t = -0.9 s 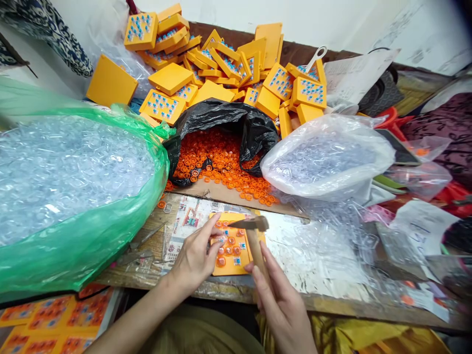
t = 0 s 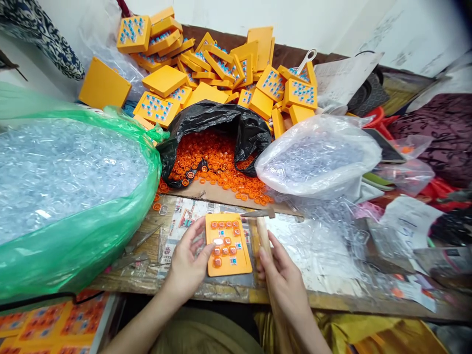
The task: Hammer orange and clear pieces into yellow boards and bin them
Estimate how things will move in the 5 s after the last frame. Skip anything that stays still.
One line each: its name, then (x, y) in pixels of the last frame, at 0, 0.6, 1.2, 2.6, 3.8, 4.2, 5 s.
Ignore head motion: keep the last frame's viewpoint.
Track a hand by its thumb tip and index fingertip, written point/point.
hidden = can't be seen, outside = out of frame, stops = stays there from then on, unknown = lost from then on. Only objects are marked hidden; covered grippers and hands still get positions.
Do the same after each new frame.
wooden-handled hammer: (268, 254) (266, 278) stops
yellow board with orange keys: (227, 245) (228, 251) (228, 256) (232, 263) (222, 245) (226, 249) (226, 248)
left hand: (216, 243)/(207, 220) (231, 238)/(222, 225) (214, 235)/(215, 226) (229, 247)/(225, 233) (236, 263)/(216, 232) (239, 268)/(221, 233) (238, 266)/(221, 234)
right hand: (259, 251)/(263, 232) (282, 222)/(271, 215) (243, 249)/(240, 235) (298, 248)/(287, 238) (236, 260)/(251, 256) (281, 168)/(278, 161) (242, 255)/(241, 250)

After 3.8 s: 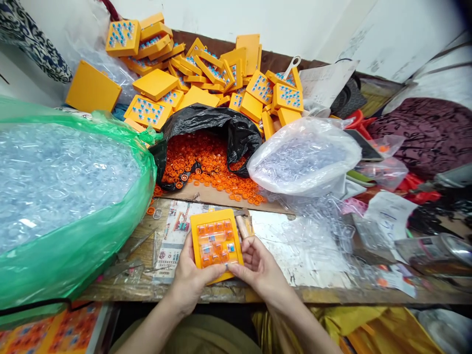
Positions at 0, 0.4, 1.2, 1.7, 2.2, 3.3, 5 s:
yellow board with orange keys: (217, 246) (221, 250) (221, 248) (219, 247) (225, 252) (219, 250) (165, 248)
left hand: (231, 263)/(210, 233) (234, 267)/(215, 234) (233, 266)/(216, 235) (230, 264)/(212, 235) (228, 274)/(211, 238) (230, 249)/(215, 236) (171, 249)/(152, 228)
right hand: (231, 260)/(246, 255) (272, 168)/(269, 162) (237, 254)/(236, 249) (230, 253)/(241, 244) (230, 270)/(230, 238) (239, 257)/(233, 251) (251, 143)/(253, 131)

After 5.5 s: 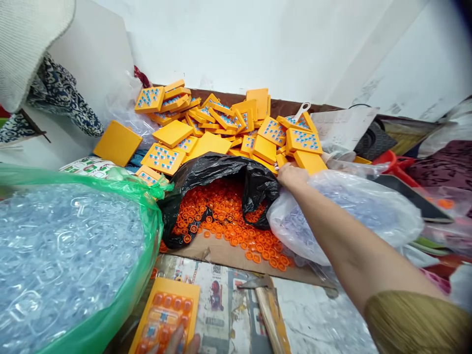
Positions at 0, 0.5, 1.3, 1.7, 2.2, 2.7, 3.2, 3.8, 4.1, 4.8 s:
wooden-handled hammer: (271, 329) (271, 329) (271, 329) (287, 350) (286, 351) (282, 338) (296, 348) (278, 351) (274, 353) (280, 342)
yellow board with orange keys: (159, 341) (157, 339) (146, 347) stops
yellow board with blue switches: (273, 132) (295, 147) outside outside outside outside stops
small orange button: hidden hidden hidden hidden hidden hidden (227, 258) (228, 303) stops
right hand: (269, 169)/(273, 163) (305, 162)/(303, 150) outside/(268, 341) outside/(280, 318) outside/(274, 331) outside/(271, 319) outside/(286, 343) outside/(270, 351) outside outside/(275, 320)

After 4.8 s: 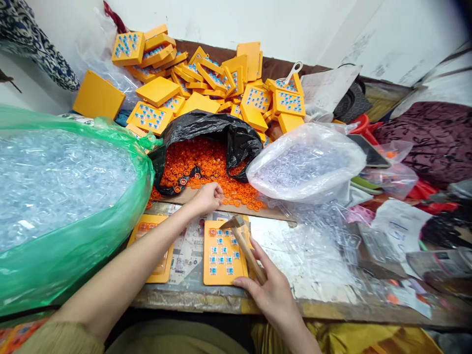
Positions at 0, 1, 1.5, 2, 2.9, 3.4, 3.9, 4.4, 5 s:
wooden-handled hammer: (253, 265) (250, 268) (266, 264) (266, 266) (271, 264) (268, 265) (268, 272) (275, 267) (274, 268)
small orange button: (220, 196) (218, 230) stops
small orange button: hidden hidden hidden hidden hidden (228, 204) (232, 231) stops
left hand: (218, 200)/(221, 196) (218, 235)/(224, 214) (226, 204)/(227, 208) (226, 220)/(232, 214) (231, 206)/(237, 205) (227, 208)/(232, 207) (230, 235)/(238, 216) (201, 190)/(206, 190) (214, 194)/(218, 195)
right hand: (238, 273)/(247, 239) (248, 275)/(242, 251) (260, 261)/(265, 243) (258, 272)/(263, 249) (262, 264)/(272, 245) (261, 264)/(268, 246) (267, 280)/(263, 253) (268, 268)/(275, 249) (267, 268)/(275, 249)

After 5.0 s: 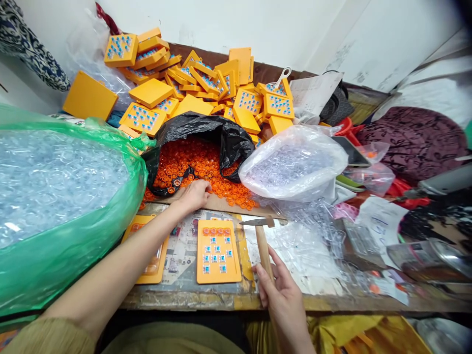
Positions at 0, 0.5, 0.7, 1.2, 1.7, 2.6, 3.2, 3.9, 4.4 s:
wooden-handled hammer: (266, 264) (266, 263) (266, 265) (262, 275) (261, 274) (271, 265) (259, 278) (265, 267) (263, 267)
small orange button: hidden (208, 196) (214, 199) (230, 239) stops
small orange button: hidden hidden hidden hidden hidden (223, 203) (217, 245) stops
left hand: (208, 194)/(212, 195) (208, 196)/(210, 195) (213, 206)/(218, 198) (229, 242)/(236, 229) (226, 241)/(232, 222) (222, 203)/(226, 205) (216, 249)/(223, 232) (219, 198)/(224, 200) (217, 200)/(218, 204)
right hand: (259, 263)/(267, 246) (258, 263)/(266, 246) (258, 265)/(266, 247) (259, 287)/(256, 260) (259, 286)/(255, 258) (262, 266)/(272, 248) (257, 294)/(256, 266) (256, 269)/(265, 249) (256, 271)/(264, 250)

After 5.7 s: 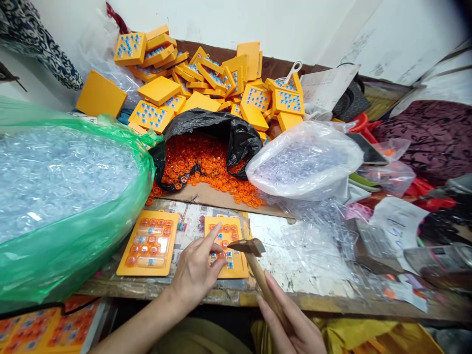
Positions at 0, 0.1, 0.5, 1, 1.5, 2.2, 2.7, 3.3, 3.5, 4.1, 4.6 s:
wooden-handled hammer: (265, 286) (260, 291) (264, 288) (262, 287) (262, 284) (274, 263) (273, 264) (267, 293) (265, 293) (274, 263) (270, 270)
left hand: (219, 256)/(223, 222) (220, 257)/(223, 223) (220, 255)/(221, 219) (218, 255)/(219, 223) (218, 256)/(219, 225) (223, 197)/(224, 196) (210, 202)/(216, 204) (230, 254)/(239, 226) (229, 254)/(237, 227) (233, 197)/(231, 197) (219, 230)/(226, 216)
right hand: (262, 304)/(258, 274) (262, 307)/(257, 276) (263, 305)/(262, 274) (262, 304)/(258, 275) (258, 298)/(256, 272) (264, 266)/(275, 247) (264, 269)/(274, 248) (266, 310)/(264, 281) (269, 311)/(265, 281) (264, 264)/(275, 247) (264, 279)/(268, 257)

